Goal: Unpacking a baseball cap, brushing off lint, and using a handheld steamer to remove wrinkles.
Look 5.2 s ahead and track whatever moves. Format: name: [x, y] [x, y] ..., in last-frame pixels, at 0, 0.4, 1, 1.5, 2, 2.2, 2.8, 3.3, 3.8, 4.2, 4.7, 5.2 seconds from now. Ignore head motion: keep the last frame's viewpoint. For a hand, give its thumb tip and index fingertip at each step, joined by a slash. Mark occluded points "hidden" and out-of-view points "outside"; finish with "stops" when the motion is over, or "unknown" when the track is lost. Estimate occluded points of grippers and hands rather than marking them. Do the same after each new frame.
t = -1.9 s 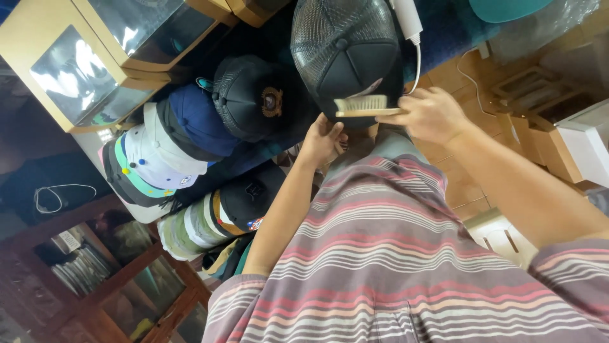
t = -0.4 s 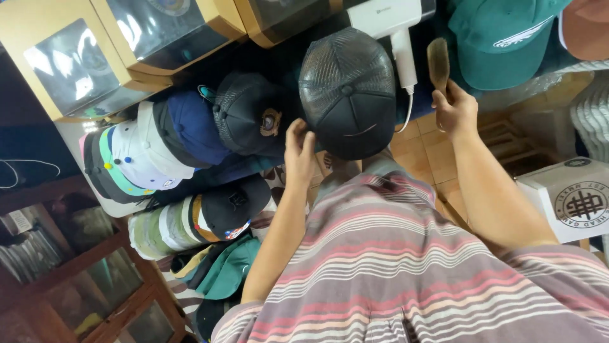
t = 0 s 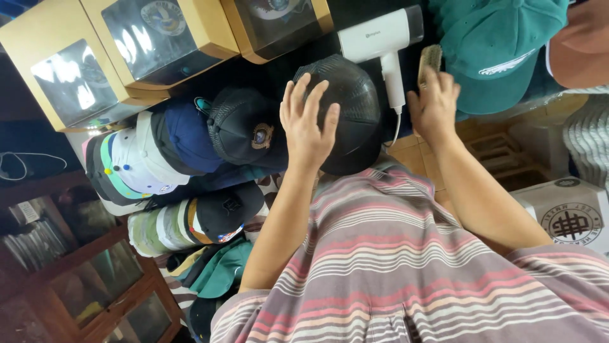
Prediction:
wooden lint brush: [429, 69] [434, 89] stops
white handheld steamer: [383, 36] [380, 36] [414, 30] [360, 44] [356, 27] [344, 64] [362, 31] [364, 16] [365, 27] [377, 25] [420, 40] [370, 100]
left hand: [335, 104]/[326, 83] [341, 104]/[329, 79] [357, 108]/[314, 75] [363, 122]/[302, 84] [363, 139]/[300, 86] [363, 142]/[303, 86] [365, 141]/[302, 83] [364, 140]/[302, 83] [363, 140]/[300, 85] [364, 139]/[299, 83] [369, 142]/[298, 86] [363, 142]/[299, 83]
right hand: [410, 97]/[428, 68] [383, 83]/[398, 56] [439, 77]/[447, 19] [411, 64]/[399, 46] [411, 33]/[396, 16] [404, 68]/[381, 65] [420, 37]/[394, 27] [420, 32]/outside [420, 50]/[410, 11] [426, 57]/[410, 25] [439, 96]/[452, 52] [402, 148]/[398, 128]

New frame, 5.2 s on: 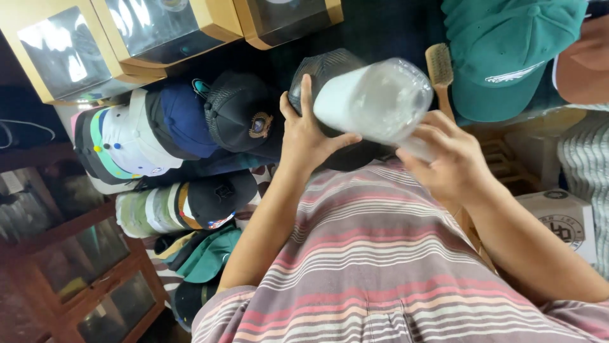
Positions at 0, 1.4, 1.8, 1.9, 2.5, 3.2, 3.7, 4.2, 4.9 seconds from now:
black mesh trucker cap: [331, 107] [333, 106] [326, 110] [317, 118] [323, 120] [348, 115] [342, 100] [349, 99] [350, 98]
white handheld steamer: [371, 101] [430, 122] [417, 119] [370, 110] [274, 60] [229, 143] [243, 72] [253, 48] [248, 73]
left hand: [360, 142]/[300, 76] [357, 151]/[322, 95] [357, 155]/[321, 97] [355, 152]/[315, 100] [322, 153]/[291, 119] [326, 151]/[318, 130] [326, 149]/[319, 134] stops
right hand: [399, 152]/[397, 132] [418, 165]/[447, 138] [404, 182]/[438, 152] [375, 175]/[390, 143] [321, 86]/[287, 37] [241, 127]/[233, 129] [267, 50]/[239, 53] [313, 29]/[263, 24] [291, 63]/[253, 42]

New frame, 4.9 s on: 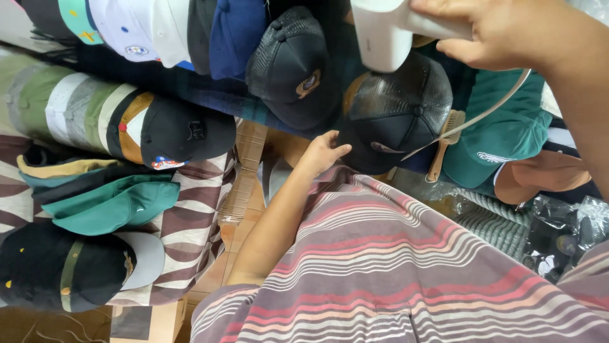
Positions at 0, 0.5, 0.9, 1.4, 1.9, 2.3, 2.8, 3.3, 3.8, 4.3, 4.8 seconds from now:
black mesh trucker cap: [396, 112] [396, 113] [393, 116] [393, 123] [394, 120] [382, 132] [393, 110] [376, 121] [394, 118] [384, 112] [380, 112]
white handheld steamer: [384, 27] [363, 40] [387, 21] [422, 38] [433, 49] [409, 79] [323, 109] [425, 114] [461, 184] [437, 178] [434, 180]
left hand: [349, 147]/[336, 132] [346, 157]/[339, 138] [344, 161]/[339, 137] [343, 153]/[340, 131] [348, 152]/[340, 130] [348, 130]/[349, 126] [343, 136]/[341, 123] [340, 144]/[341, 138] [346, 141]/[345, 134] [342, 137]/[344, 132] [341, 138]/[342, 133]
right hand: [446, 47]/[418, 4] [422, 46]/[388, 11] [441, 35]/outside [485, 61]/[472, 7] [480, 101]/[475, 49] [455, 133]/[440, 94] [386, 135]/[336, 119] [456, 169]/[456, 138] [422, 216]/[455, 207] [415, 203]/[425, 193] [437, 190]/[448, 179]

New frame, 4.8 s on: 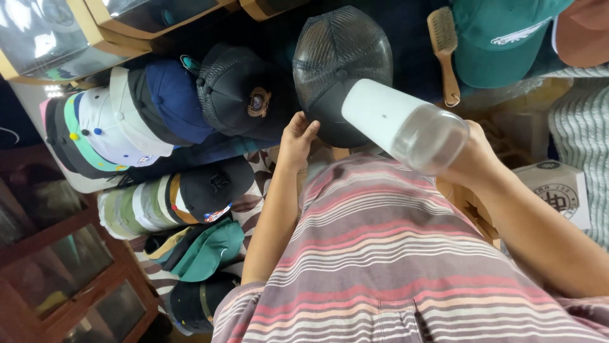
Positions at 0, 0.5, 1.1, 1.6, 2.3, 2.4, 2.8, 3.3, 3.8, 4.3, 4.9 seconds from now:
black mesh trucker cap: [341, 74] [337, 77] [342, 73] [337, 72] [362, 66] [361, 67] [364, 71] [368, 71] [356, 70] [348, 67] [353, 73]
white handheld steamer: [404, 124] [444, 87] [444, 40] [443, 68] [433, 92] [440, 81] [395, 144] [393, 146] [425, 107] [409, 87] [419, 19]
left hand: [317, 122]/[316, 116] [332, 126]/[329, 124] [361, 125]/[359, 130] [380, 116]/[380, 124] [372, 73]/[381, 44] [372, 73]/[381, 44] [369, 73]/[378, 44] [347, 54]/[342, 21] [346, 53]/[344, 20] [345, 51]/[351, 23] [345, 49]/[349, 23]
right hand: [414, 131]/[418, 115] [424, 119]/[421, 119] [425, 82]/[430, 81] [422, 102]/[426, 94] [412, 128]/[413, 123] [413, 118]/[414, 119] [369, 163]/[372, 162] [367, 161]/[367, 165] [394, 135]/[398, 133] [409, 127]/[429, 116] [436, 55]/[454, 46]

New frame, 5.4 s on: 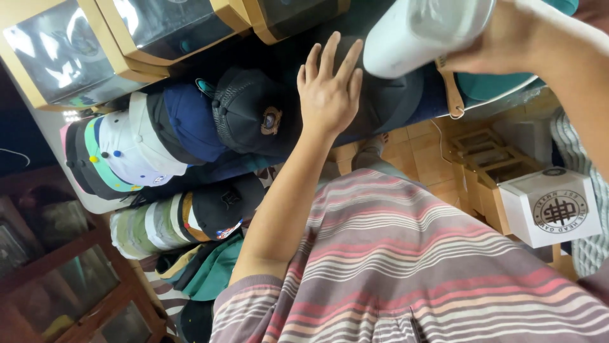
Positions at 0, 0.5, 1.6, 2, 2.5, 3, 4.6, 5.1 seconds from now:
black mesh trucker cap: [371, 91] [370, 94] [382, 76] [374, 76] [377, 78] [380, 87] [352, 101] [362, 90]
white handheld steamer: [426, 33] [430, 39] [443, 6] [465, 30] [468, 45] [422, 155] [296, 89] [350, 63]
left hand: [358, 70]/[359, 44] [357, 70]/[357, 43] [358, 67]/[359, 39] [357, 68]/[359, 41] [357, 67]/[359, 39] [356, 70]/[359, 42] [335, 135]/[313, 107] [343, 136]/[332, 116]
right hand: [450, 52]/[461, 43] [449, 45]/[455, 39] [443, 46]/[445, 42] [458, 78]/[464, 84] [448, 93]/[450, 91] [395, 177]/[393, 183] [347, 93]/[350, 56] unknown

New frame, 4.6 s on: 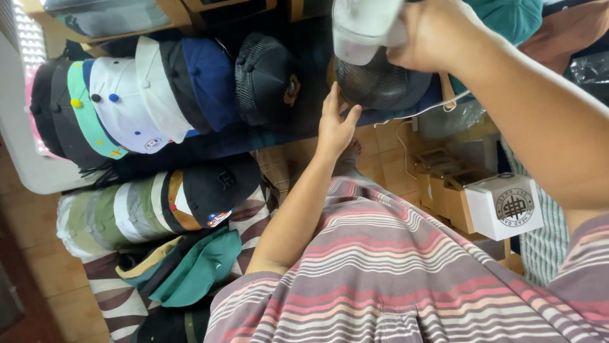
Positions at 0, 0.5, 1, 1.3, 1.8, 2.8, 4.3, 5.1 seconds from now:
black mesh trucker cap: [379, 76] [383, 70] [377, 69] [366, 74] [366, 81] [361, 83] [378, 75] [364, 80]
white handheld steamer: [366, 27] [408, 17] [445, 9] [491, 54] [484, 60] [430, 8] [427, 18] [427, 18]
left hand: [359, 107]/[335, 82] [362, 113]/[348, 98] [394, 127]/[382, 118] [402, 116]/[396, 112] [380, 127]/[379, 133] [337, 122]/[337, 130] [342, 91]/[357, 101] [329, 102]/[338, 100]

